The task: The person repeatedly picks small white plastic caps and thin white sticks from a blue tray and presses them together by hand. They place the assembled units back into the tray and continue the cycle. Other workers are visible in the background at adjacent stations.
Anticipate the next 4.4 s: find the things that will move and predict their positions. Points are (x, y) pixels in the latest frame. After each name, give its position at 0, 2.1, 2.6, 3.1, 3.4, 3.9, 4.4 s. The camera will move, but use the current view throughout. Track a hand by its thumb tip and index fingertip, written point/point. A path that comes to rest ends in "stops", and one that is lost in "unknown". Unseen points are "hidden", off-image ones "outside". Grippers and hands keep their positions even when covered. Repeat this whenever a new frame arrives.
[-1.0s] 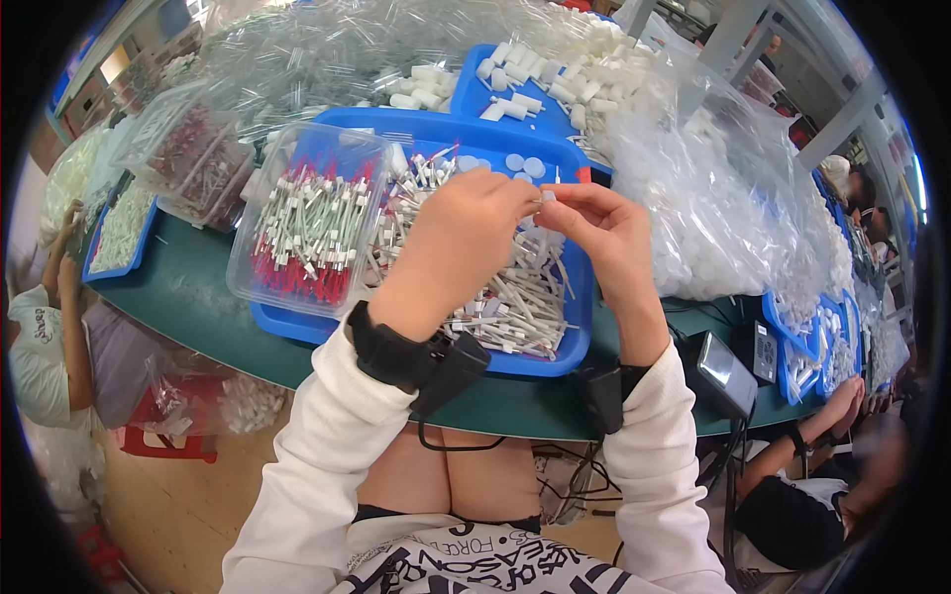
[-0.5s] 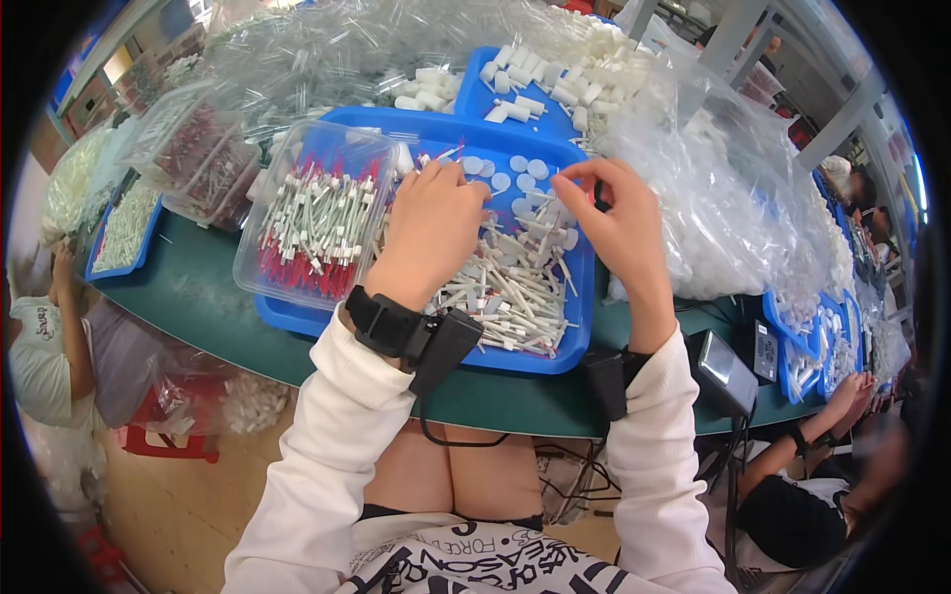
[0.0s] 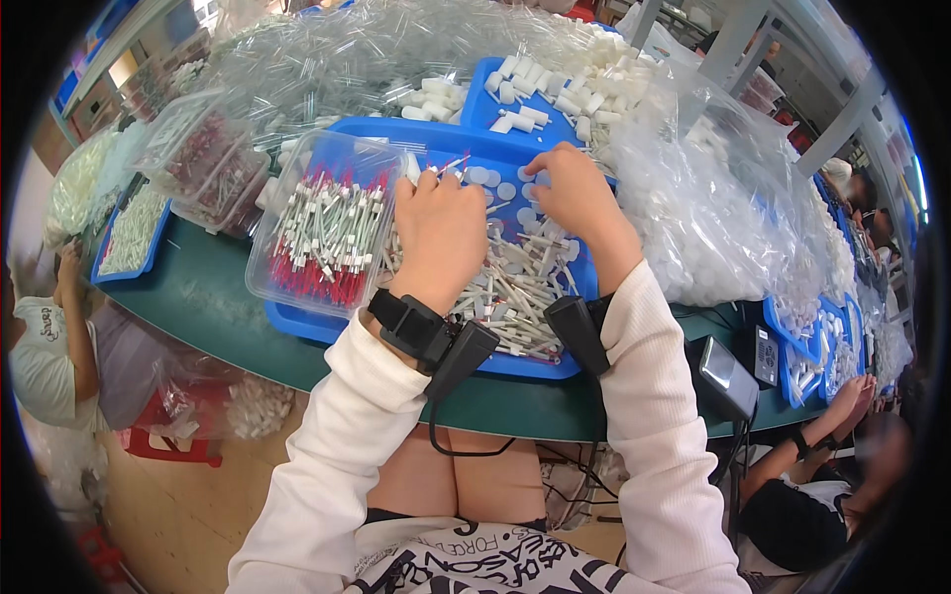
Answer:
small round white cap: hidden (572, 197) (563, 200) (558, 204) (553, 207) (555, 206) (548, 202)
left hand: (466, 217)/(470, 208) (540, 206)/(544, 204) (536, 200)/(537, 198) (534, 211)/(539, 203) (532, 217)/(542, 197) (521, 212)/(529, 196) (512, 208)/(525, 199)
right hand: (540, 189)/(533, 178) (583, 197)/(564, 181) (570, 203)/(559, 189) (558, 215)/(556, 194) (551, 225)/(554, 198) (557, 225)/(554, 198) (555, 218)/(548, 194)

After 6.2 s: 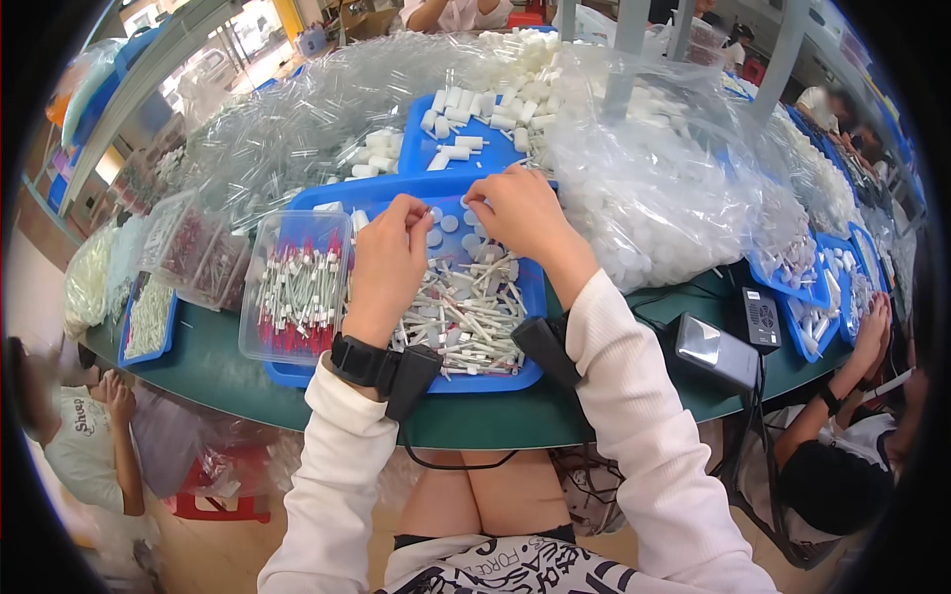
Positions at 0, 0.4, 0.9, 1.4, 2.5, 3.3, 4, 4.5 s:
small round white cap: hidden hidden (489, 190) (479, 216) (478, 233) stops
left hand: (424, 220)/(422, 212) (424, 211)/(431, 202) (449, 217)/(455, 220) (457, 225)/(461, 220) (465, 245)/(465, 239) (457, 247)/(463, 238) (449, 254)/(465, 241) (460, 249)/(472, 238)
right hand: (478, 206)/(476, 205) (469, 215)/(467, 197) (489, 192)/(488, 167) (488, 215)/(480, 197) (484, 247)/(480, 221) (487, 247)/(480, 226) (485, 249)/(481, 236) (489, 238)/(484, 227)

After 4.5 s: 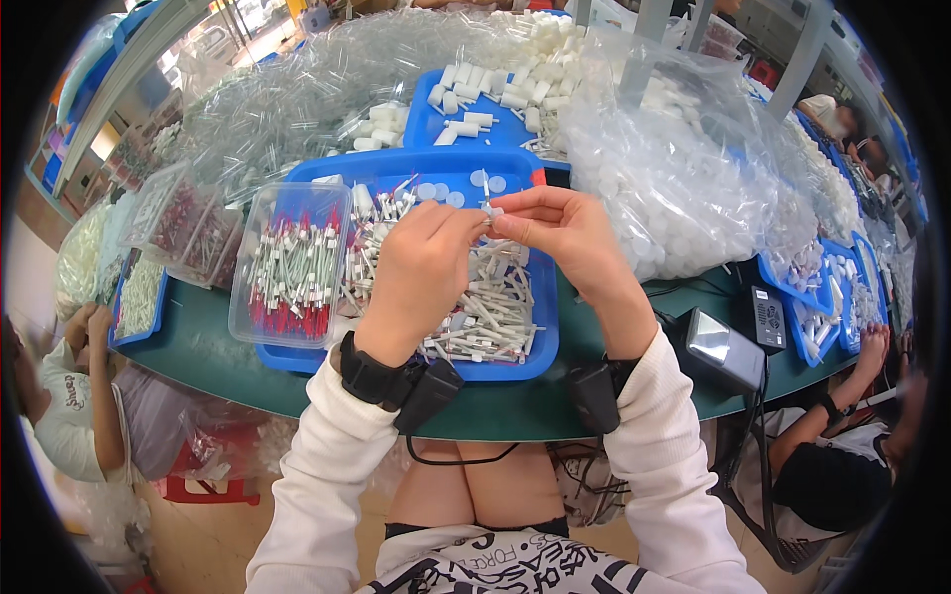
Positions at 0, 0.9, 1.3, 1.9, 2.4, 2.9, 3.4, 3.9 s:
small round white cap: (495, 214) (493, 211) (505, 197) (494, 208) (505, 215) hidden hidden hidden
thin white stick: hidden hidden hidden hidden hidden hidden (413, 195) (441, 192)
left hand: (470, 228)/(484, 217) (469, 223)/(476, 211) (462, 221)/(459, 201) (464, 220)/(468, 215) (404, 208)/(409, 201) (408, 225)/(413, 214) (427, 189)/(425, 184) (443, 200)/(452, 205)
right hand: (502, 218)/(495, 206) (501, 215)/(498, 199) (510, 210)/(504, 187) (500, 223)/(490, 197) (512, 229)/(511, 214) (498, 182)/(493, 177) (487, 186)/(494, 179) (497, 196)/(501, 188)

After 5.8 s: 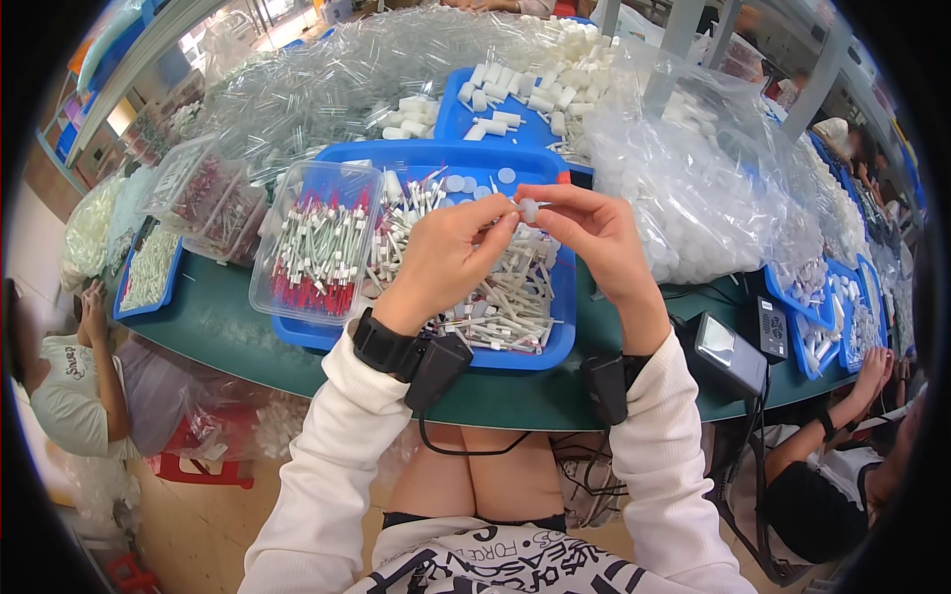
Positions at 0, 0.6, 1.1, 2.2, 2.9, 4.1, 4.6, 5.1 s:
small round white cap: (528, 209) (528, 214) (521, 217) (549, 194) hidden hidden hidden hidden
small round white cap: (507, 175) (507, 175) (507, 175) (507, 175) (508, 177) (527, 207) (524, 215) (522, 219)
thin white stick: hidden hidden hidden (428, 191) (452, 181) (513, 205) stops
left hand: (512, 221)/(514, 220) (502, 225)/(506, 207) (501, 223)/(503, 217) (439, 192)/(439, 172) (448, 195)/(448, 182) (501, 216)/(496, 235) (509, 225)/(502, 257) (501, 234)/(507, 224)
right hand: (541, 218)/(525, 193) (539, 224)/(528, 199) (528, 230)/(521, 205) (548, 202)/(549, 185) (514, 174)/(505, 167) (536, 219)/(526, 194) (537, 231)/(521, 200) (530, 237)/(520, 207)

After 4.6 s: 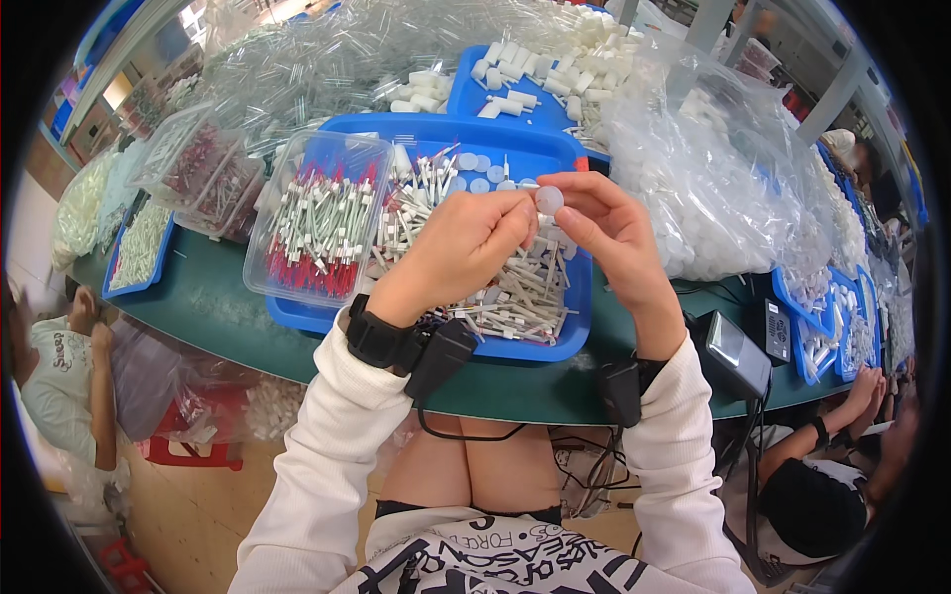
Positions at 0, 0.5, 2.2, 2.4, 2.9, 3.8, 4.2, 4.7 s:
thin white stick: (532, 188) (531, 188) (536, 215) hidden hidden hidden hidden hidden
small round white cap: hidden hidden hidden hidden hidden (532, 157) (559, 157) (592, 160)
thin white stick: hidden hidden hidden hidden hidden (462, 159) (481, 162) (514, 175)
left hand: (530, 208)/(519, 241) (520, 217)/(525, 207) (449, 184)/(443, 178) (454, 206)/(448, 205) (442, 195)/(447, 188) (446, 156)/(433, 143) (458, 156)/(451, 129) (482, 180)/(482, 160)
right hand: (560, 216)/(543, 183) (550, 222)/(541, 190) (571, 213)/(563, 186) (573, 218)/(556, 191) (538, 166)/(521, 155) (535, 159)/(543, 152) (574, 150)/(556, 148) (612, 156)/(585, 147)

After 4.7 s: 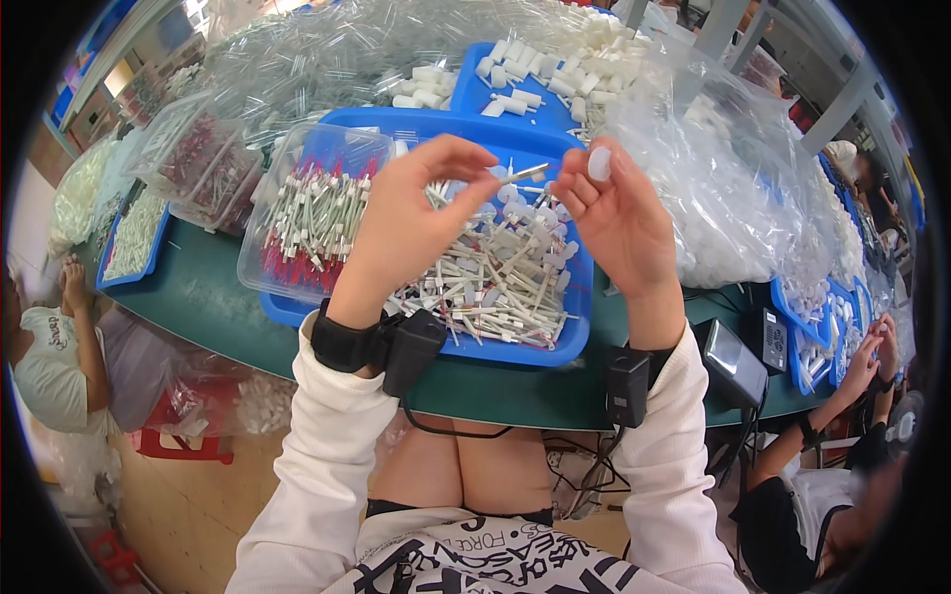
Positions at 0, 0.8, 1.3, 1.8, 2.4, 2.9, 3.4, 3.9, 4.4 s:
small round white cap: (599, 163) (539, 181) (544, 182) (539, 184) (526, 199) (536, 194) (535, 201) (557, 195) hidden
thin white stick: (519, 175) (488, 193) (490, 192) (495, 197) (501, 203) (520, 199) (520, 200) (532, 190) hidden
left hand: (485, 179)/(486, 158) (513, 190)/(513, 195) (514, 190)/(508, 196) (512, 198)/(513, 189) (503, 207)/(519, 177) (495, 200)/(503, 193) (494, 211)/(506, 202) (451, 174)/(457, 164) (437, 210)/(461, 193)
right hand: (619, 160)/(592, 150) (537, 199)/(536, 162) (538, 202)/(538, 164) (536, 202)/(536, 164) (527, 218)/(525, 185) (536, 215)/(536, 185) (534, 217)/(532, 194) (556, 212)/(553, 186) (507, 194)/(504, 183)

